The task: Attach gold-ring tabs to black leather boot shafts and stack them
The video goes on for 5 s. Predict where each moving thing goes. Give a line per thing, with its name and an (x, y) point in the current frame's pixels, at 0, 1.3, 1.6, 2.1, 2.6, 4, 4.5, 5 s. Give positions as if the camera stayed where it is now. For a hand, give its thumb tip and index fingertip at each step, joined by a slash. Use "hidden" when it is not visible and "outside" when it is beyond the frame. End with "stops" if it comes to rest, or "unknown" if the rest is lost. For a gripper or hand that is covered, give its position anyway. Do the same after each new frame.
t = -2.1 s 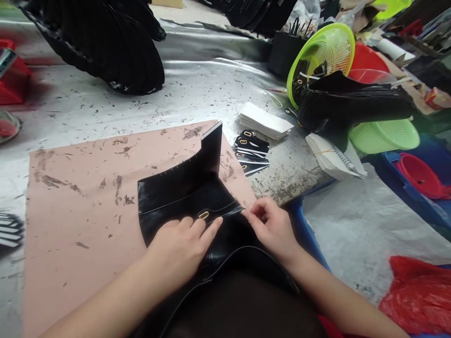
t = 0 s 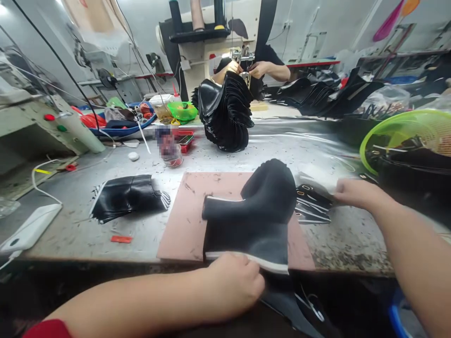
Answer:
black leather boot shaft with gold-ring tab: (248, 230) (243, 230) (243, 230) (243, 230) (243, 230) (242, 229) (303, 129) (302, 141)
white reinforcement sheet: (317, 182) (245, 220) (248, 220) (239, 223) (231, 225) (242, 228) (292, 138) (292, 143)
left hand: (255, 288)/(249, 281) (228, 218)/(227, 218) (228, 221)/(230, 223) (228, 250)/(233, 222) (219, 232)/(222, 228) (214, 242)/(216, 239) (194, 213)/(198, 217) (125, 197)/(115, 190)
right hand: (335, 194)/(340, 195) (264, 215)/(265, 207) (269, 215)/(264, 212) (250, 238)/(239, 223) (229, 221)/(225, 220) (280, 217)/(281, 203) (322, 113)/(329, 127) (276, 203)/(269, 195)

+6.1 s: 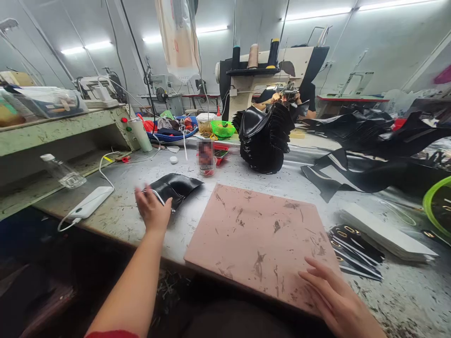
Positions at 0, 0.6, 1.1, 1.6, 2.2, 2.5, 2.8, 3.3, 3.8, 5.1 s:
small black leather shaft panel: hidden (174, 186) (177, 169) (289, 247) (283, 240) (282, 244) (282, 243) (283, 240) (285, 237) (292, 237)
thin white tape backing strip: hidden hidden hidden (286, 284) (300, 283) (300, 283) (301, 280) (302, 278) (286, 268) hidden
left hand: (172, 198)/(161, 189) (167, 208)/(169, 205) (181, 187)/(183, 186) (263, 276)/(266, 259) (239, 244)/(245, 235) (251, 253)/(245, 245) (258, 258)/(250, 251) (258, 259)/(250, 253) (253, 255)/(251, 236) (305, 287)/(300, 257)
right hand: (312, 289)/(302, 276) (315, 293)/(303, 280) (304, 289)/(293, 277) (299, 256)/(301, 246) (250, 276)/(247, 249) (259, 265)/(252, 260) (257, 264)/(252, 265) (260, 260)/(254, 267) (294, 260)/(293, 260) (373, 253)/(374, 252)

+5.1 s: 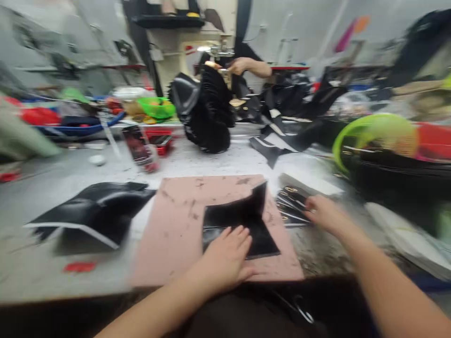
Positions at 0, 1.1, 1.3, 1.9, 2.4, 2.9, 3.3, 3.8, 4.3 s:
black tab with gold ring: (302, 204) (269, 291) (269, 293) (266, 293) (267, 295) (271, 298) (270, 292) (267, 294) (271, 297)
left hand: (254, 271)/(249, 239) (253, 285)/(262, 288) (256, 286)/(265, 288) (261, 287)/(269, 287) (261, 291)/(272, 291) (267, 294)/(276, 295) (267, 289)/(267, 289) (259, 290)/(271, 286) (258, 289)/(268, 288)
right hand: (301, 211)/(301, 210) (263, 283)/(259, 284) (264, 289)/(257, 287) (269, 285)/(266, 289) (273, 290)/(265, 293) (276, 290)/(270, 294) (274, 286)/(267, 288) (269, 289)/(262, 288) (268, 292)/(260, 293)

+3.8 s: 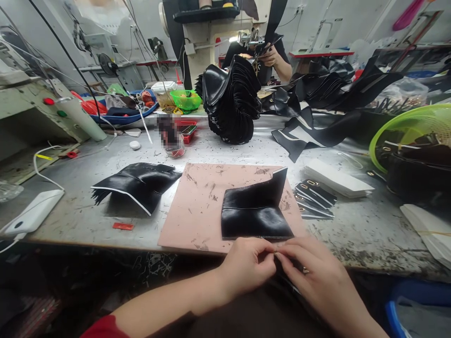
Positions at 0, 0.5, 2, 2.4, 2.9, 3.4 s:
black tab with gold ring: (280, 259) (283, 262) (305, 248) (297, 215) (286, 217) (283, 221)
left hand: (272, 256)/(284, 256) (272, 255)/(281, 258) (289, 244)/(294, 245) (280, 213)/(281, 215) (270, 216)/(268, 218) (269, 220)/(266, 221)
right hand: (283, 253)/(276, 253) (282, 255)/(274, 256) (317, 246)/(315, 245) (339, 238)/(334, 238) (331, 239)/(326, 241) (323, 238)/(318, 238)

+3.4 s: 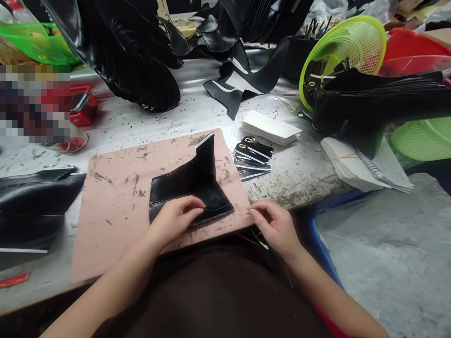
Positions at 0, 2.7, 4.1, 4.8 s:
small black leather shaft panel: (192, 189) (192, 189) (198, 198) (199, 198)
black tab with gold ring: (210, 211) (176, 238) (188, 223) (198, 218)
large black leather shaft panel: hidden hidden (175, 274) (180, 263)
left hand: (202, 209)/(203, 210) (139, 282)/(137, 281) (148, 279)/(159, 264) (157, 261)/(176, 241)

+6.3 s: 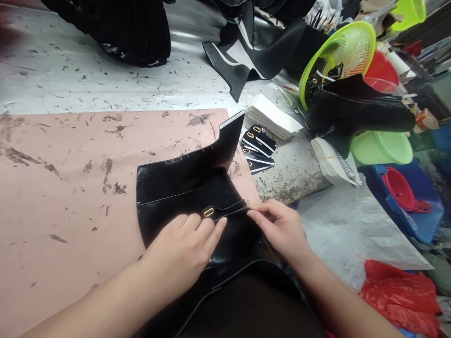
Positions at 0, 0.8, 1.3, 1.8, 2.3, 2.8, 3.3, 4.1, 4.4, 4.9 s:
small black leather shaft panel: (187, 191) (190, 187) (189, 177) hidden (179, 190) (186, 172) stops
large black leather shaft panel: (222, 255) (216, 249) (200, 244) hidden (200, 282) (194, 278) stops
white reinforcement sheet: hidden hidden hidden hidden (302, 125) (183, 241) (179, 234) (195, 213) (176, 222) (155, 232)
left hand: (205, 242)/(224, 221) (214, 240)/(222, 218) (193, 178)/(186, 156) unknown
right hand: (252, 211)/(251, 216) (253, 217)/(239, 205) (285, 146)/(278, 136) unknown

